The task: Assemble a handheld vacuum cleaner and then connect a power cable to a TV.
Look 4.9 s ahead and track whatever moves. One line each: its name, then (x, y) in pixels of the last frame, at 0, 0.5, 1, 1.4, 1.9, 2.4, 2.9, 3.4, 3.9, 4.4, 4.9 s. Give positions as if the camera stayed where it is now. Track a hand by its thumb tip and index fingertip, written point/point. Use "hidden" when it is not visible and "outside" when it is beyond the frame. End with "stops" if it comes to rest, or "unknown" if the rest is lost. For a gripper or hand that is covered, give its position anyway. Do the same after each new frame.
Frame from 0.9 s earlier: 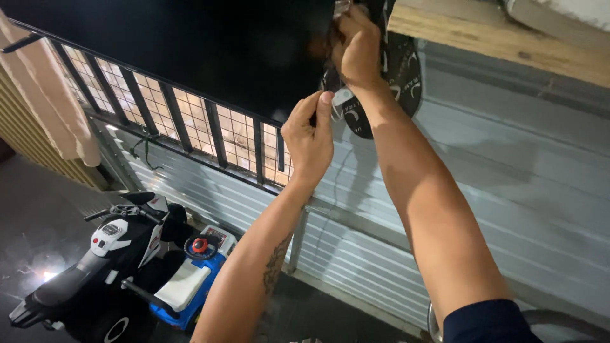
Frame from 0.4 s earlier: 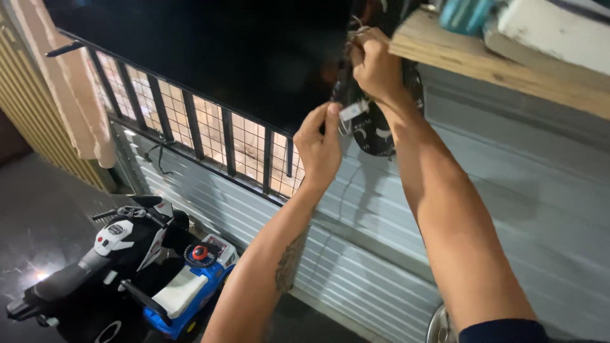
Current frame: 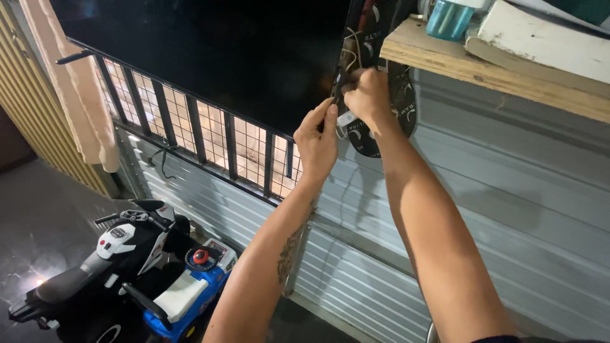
black power cable with plug: (342, 84) (344, 88) (343, 92) (348, 89) (348, 93) (354, 97) hidden hidden hidden (348, 90) (343, 92)
left hand: (333, 106)/(332, 98) (333, 106)/(331, 97) (342, 104)/(333, 87) (357, 102)/(337, 74) (357, 107)/(331, 71) (367, 120)/(338, 77) (372, 125)/(343, 70) (368, 130)/(346, 83) (357, 140)/(354, 94) (355, 145)/(346, 99) (348, 144)/(341, 96)
right hand: (347, 86)/(346, 83) (353, 76)/(346, 68) (343, 66)/(338, 75) (349, 65)/(345, 71) (345, 70)/(344, 78) (353, 78)/(351, 81) (352, 87)/(352, 93) (353, 78)/(351, 96) (362, 75)/(361, 83) (348, 77)/(346, 80) (344, 77)/(340, 77)

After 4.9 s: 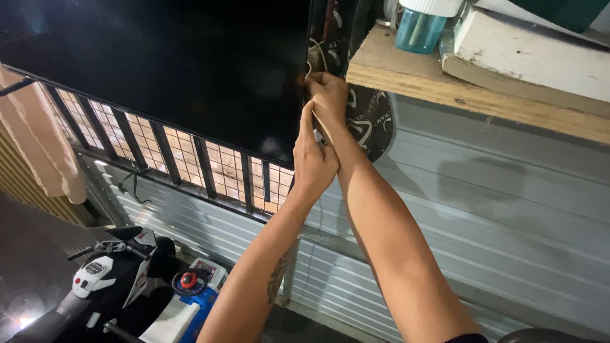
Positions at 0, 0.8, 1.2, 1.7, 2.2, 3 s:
black power cable with plug: (309, 92) (308, 97) (301, 116) hidden hidden hidden
left hand: (321, 146)/(306, 99) (318, 152)/(303, 121) (294, 178)/(284, 155) (160, 304)/(154, 289) outside outside
right hand: (307, 77)/(304, 77) (310, 75)/(309, 87) (307, 135)/(305, 132) (158, 268)/(155, 267) outside outside

